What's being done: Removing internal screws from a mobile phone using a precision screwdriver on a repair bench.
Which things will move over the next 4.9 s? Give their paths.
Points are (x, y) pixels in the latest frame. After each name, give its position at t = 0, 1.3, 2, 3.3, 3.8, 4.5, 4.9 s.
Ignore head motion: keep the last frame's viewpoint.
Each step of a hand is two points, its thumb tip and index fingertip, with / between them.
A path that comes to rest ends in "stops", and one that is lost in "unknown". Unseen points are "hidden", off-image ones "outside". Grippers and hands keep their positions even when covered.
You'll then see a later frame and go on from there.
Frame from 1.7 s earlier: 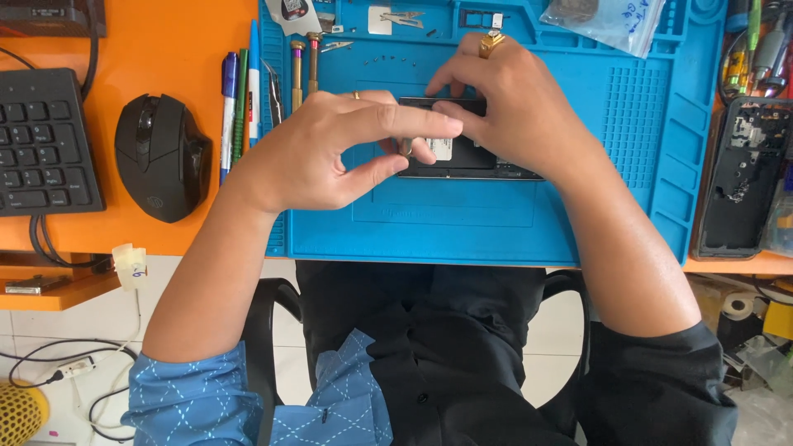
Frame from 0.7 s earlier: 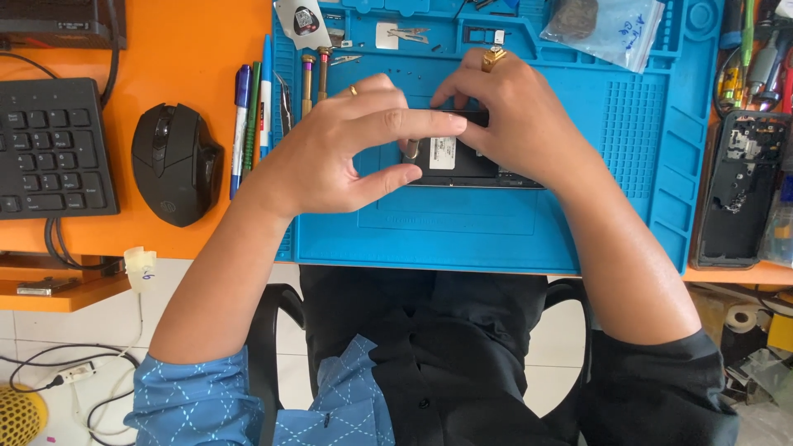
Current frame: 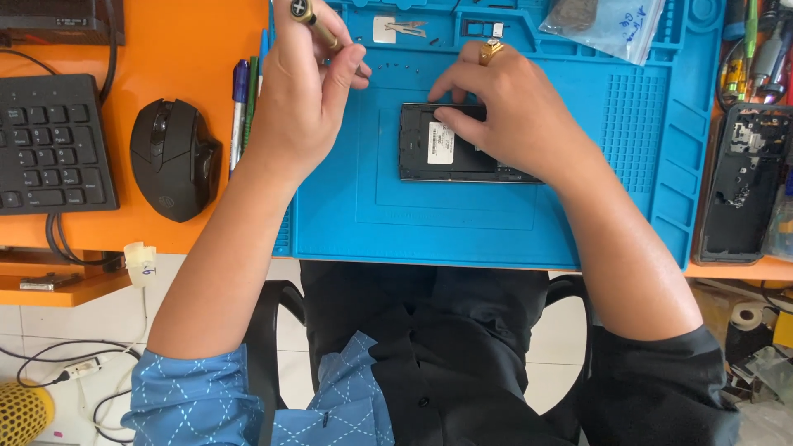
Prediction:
gold precision screwdriver: (321, 32) (312, 33) (316, 33) (408, 91) (434, 111) stops
black phone with exposed back and white label: (470, 144) (477, 148) (485, 100) (451, 160) stops
left hand: (356, 46)/(343, 36) (347, 42)/(336, 33) (347, 39)/(338, 35) (426, 116)/(415, 50) (428, 124)/(454, 79) (444, 129)/(459, 89) (430, 121)/(460, 85)
right hand: (441, 113)/(437, 97) (436, 122)/(446, 115) (546, 97)/outside (452, 130)/(449, 124) (451, 129)/(452, 121) (440, 128)/(461, 119) (448, 129)/(455, 123)

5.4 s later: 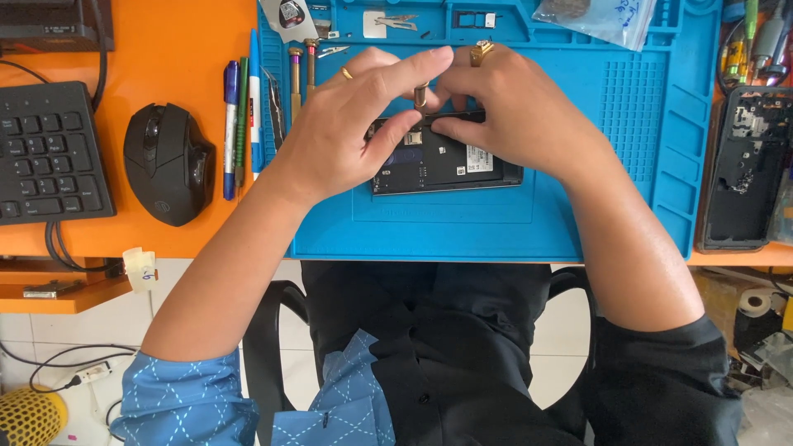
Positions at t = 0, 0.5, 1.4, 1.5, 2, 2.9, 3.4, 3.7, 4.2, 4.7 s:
gold precision screwdriver: (421, 95) (369, 49) (373, 66) (377, 71) (372, 72) (382, 77) (371, 65) (358, 45) (371, 45) (357, 68)
left hand: (422, 117)/(434, 62) (383, 55)/(388, 49) (391, 94)/(371, 17) (392, 98)/(378, 23) (383, 90)/(378, 22) (386, 87)/(398, 43) (386, 91)/(360, 4) (378, 52)/(375, 46) (388, 54)/(383, 53) (375, 94)/(364, 17)

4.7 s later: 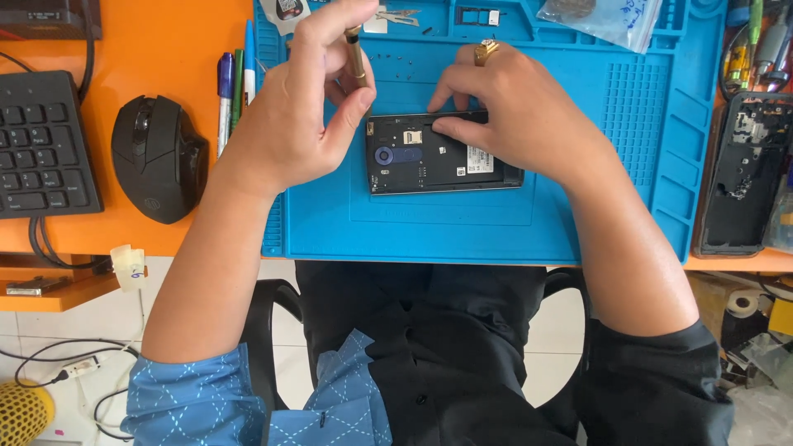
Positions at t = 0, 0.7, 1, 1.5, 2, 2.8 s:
gold precision screwdriver: (358, 64) (373, 88) (375, 79) (372, 73) (351, 28) (358, 55)
left hand: (376, 92)/(367, 12) (383, 110)/(395, 54) (389, 97)/(397, 47) (376, 103)/(386, 28) (373, 41)/(367, 38) (385, 74)/(375, 36)

